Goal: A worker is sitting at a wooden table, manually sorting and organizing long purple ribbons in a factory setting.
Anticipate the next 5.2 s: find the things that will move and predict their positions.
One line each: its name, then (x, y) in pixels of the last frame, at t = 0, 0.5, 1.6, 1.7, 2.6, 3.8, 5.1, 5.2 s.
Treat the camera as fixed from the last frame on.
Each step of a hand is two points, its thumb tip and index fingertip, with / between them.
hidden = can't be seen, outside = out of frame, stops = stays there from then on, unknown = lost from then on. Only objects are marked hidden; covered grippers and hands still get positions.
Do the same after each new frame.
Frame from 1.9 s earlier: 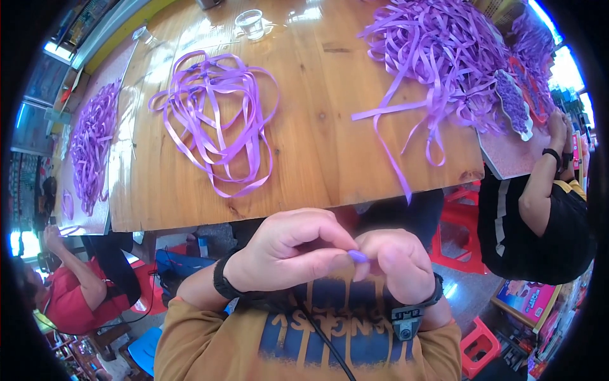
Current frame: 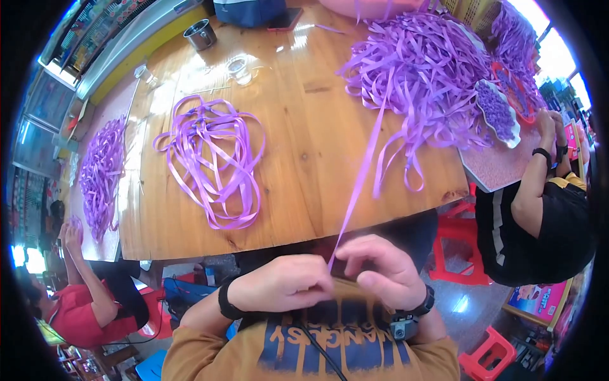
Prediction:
purple ribbon lanyard: (360, 186) (278, 293) hidden hidden (332, 273) (367, 264) (358, 265) (356, 265)
left hand: (327, 293)/(329, 288) (141, 313)/(144, 307) (336, 297)/(335, 292) (334, 293)/(333, 288) (316, 266)/(321, 272) (238, 59)/(232, 59) (338, 266)/(348, 254) (335, 265)/(341, 255)
right hand: (365, 276)/(350, 249) (343, 300)/(336, 287) (358, 286)/(346, 251) (351, 284)/(343, 250) (344, 276)/(344, 266) (375, 271)/(374, 265) (356, 271)/(355, 259) (354, 271)/(355, 260)

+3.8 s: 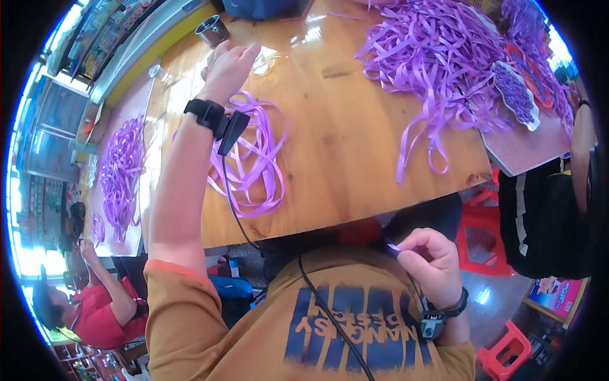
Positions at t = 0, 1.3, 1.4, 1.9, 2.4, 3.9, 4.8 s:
purple ribbon lanyard: (394, 248) (385, 249) (383, 248) (368, 240) (371, 258) (390, 237) (381, 252)
left hand: (254, 48)/(247, 49) (365, 251)/(375, 237) (361, 250)/(368, 238) (361, 235)/(363, 230) (359, 262)/(366, 259) (375, 240)/(386, 236) (366, 258)/(367, 252)
right hand: (402, 256)/(401, 250) (383, 255)/(382, 243) (381, 255)/(382, 244) (371, 257)/(369, 246) (377, 258)/(376, 249) (398, 238)/(400, 232) (383, 256)/(390, 246)

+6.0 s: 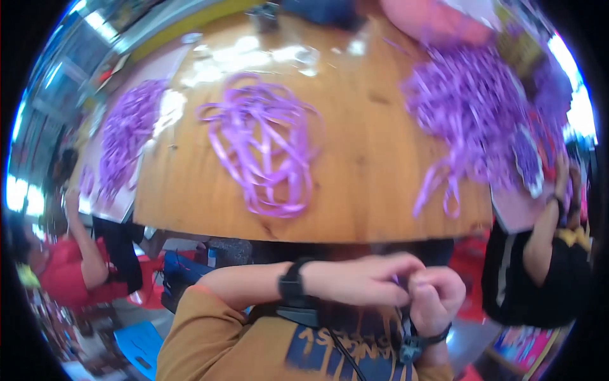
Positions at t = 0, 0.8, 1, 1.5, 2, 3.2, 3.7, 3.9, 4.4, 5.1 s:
purple ribbon lanyard: (397, 280) (426, 284) (423, 289) (388, 277) (383, 276) (409, 273) (418, 271) (413, 260) (389, 275) (406, 279)
left hand: (405, 296)/(422, 273) (399, 295)/(396, 295) (366, 294)/(361, 293) (292, 266)/(296, 259) (254, 243)/(258, 245) (292, 50)/(290, 48) (303, 46)/(294, 40) (346, 103)/(349, 106) (383, 262)/(383, 257) (395, 268)/(399, 257)
right hand: (419, 285)/(418, 282) (502, 247)/(493, 248) (533, 261)/(527, 263) (546, 275)/(539, 279) (549, 284)/(543, 284) (425, 285)/(423, 282) (429, 283)/(425, 279) (428, 274)/(424, 270) (407, 276)/(401, 265) (398, 278)/(413, 258)

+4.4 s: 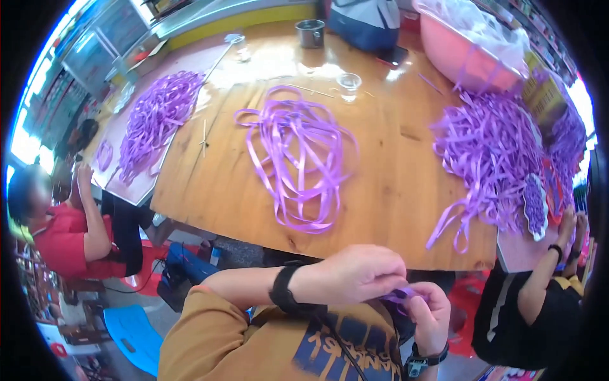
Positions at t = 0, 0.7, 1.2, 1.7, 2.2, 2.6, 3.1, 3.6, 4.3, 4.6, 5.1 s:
purple ribbon lanyard: (400, 295) (414, 300) (411, 295) (412, 296) (406, 285) (410, 299) (400, 309) (393, 308) (399, 299) (402, 290) (404, 307)
left hand: (397, 282)/(397, 278) (406, 290)/(411, 280) (397, 299)/(411, 284) (391, 295)/(394, 289) (398, 285)/(400, 280) (395, 296)/(389, 296) (394, 309)/(394, 307) (391, 308)/(390, 311) (394, 302)/(394, 302) (390, 302)/(392, 300) (392, 311)/(394, 306)
right hand: (414, 298)/(410, 288) (406, 299)/(422, 282) (403, 299)/(409, 292) (400, 300)/(404, 293) (395, 296)/(397, 289) (396, 300)/(403, 291) (398, 312)/(406, 305) (396, 311)/(399, 304) (396, 302)/(402, 298) (392, 303)/(400, 301) (398, 311)/(406, 304)

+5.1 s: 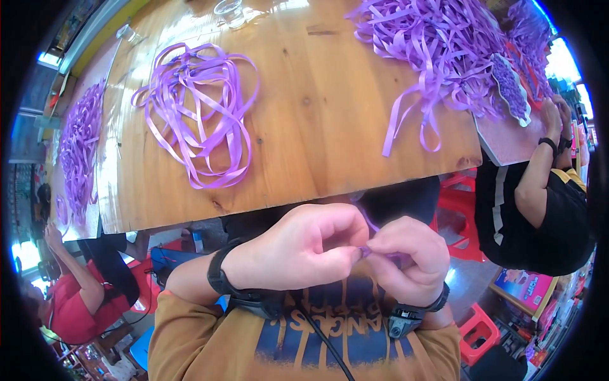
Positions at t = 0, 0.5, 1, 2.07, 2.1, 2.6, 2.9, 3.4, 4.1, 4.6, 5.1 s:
purple ribbon lanyard: (371, 250) (376, 239) (375, 245) (368, 247) (368, 246) (385, 241) (369, 240) (369, 236) (398, 192) (333, 166) (298, 222)
left hand: (355, 259)/(357, 252) (349, 254)/(360, 247) (359, 248)/(367, 245) (337, 246)/(345, 240) (336, 246)/(345, 240) (341, 255)/(375, 233) (324, 257)/(343, 245) (338, 263)/(349, 255) (262, 202)/(270, 116) (346, 181)/(356, 148) (327, 238)/(346, 226)
right hand: (367, 255)/(372, 247) (368, 249)/(377, 239) (374, 250)/(382, 245) (364, 256)/(376, 243) (365, 257)/(377, 245) (365, 261)/(375, 256) (365, 268)/(375, 261) (366, 268)/(373, 262) (524, 265)/(519, 218) (530, 251)/(521, 236) (456, 207)/(463, 189)

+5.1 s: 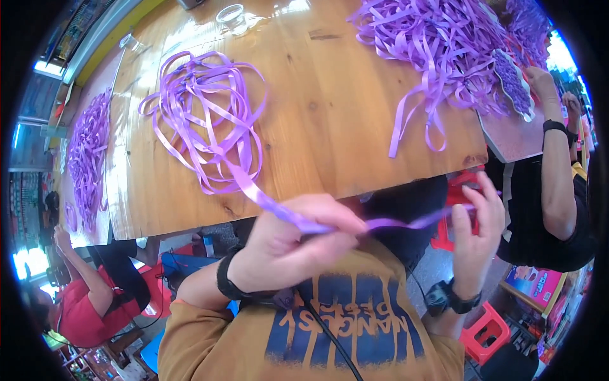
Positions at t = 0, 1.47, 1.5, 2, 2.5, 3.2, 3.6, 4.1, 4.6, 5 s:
purple ribbon lanyard: (309, 225) (334, 209) (334, 207) (242, 189) (293, 207) (377, 222) (386, 246) (383, 246) (376, 243) (382, 247)
left hand: (338, 241)/(356, 228) (322, 220)/(337, 212) (306, 203)/(323, 196) (93, 180)/(98, 171) (98, 179)/(101, 167) (335, 229)/(343, 206) (364, 244)/(386, 227) (363, 241)/(381, 231) (359, 256)/(369, 210) (361, 265)/(370, 221)
right hand: (464, 207)/(471, 189) (384, 240)/(366, 250) (390, 238)/(373, 249) (531, 207)/(517, 212) (533, 207)/(524, 220) (417, 251)/(411, 235) (401, 262)/(395, 249) (392, 257)/(386, 247) (384, 249)/(375, 231) (374, 251)/(372, 240)

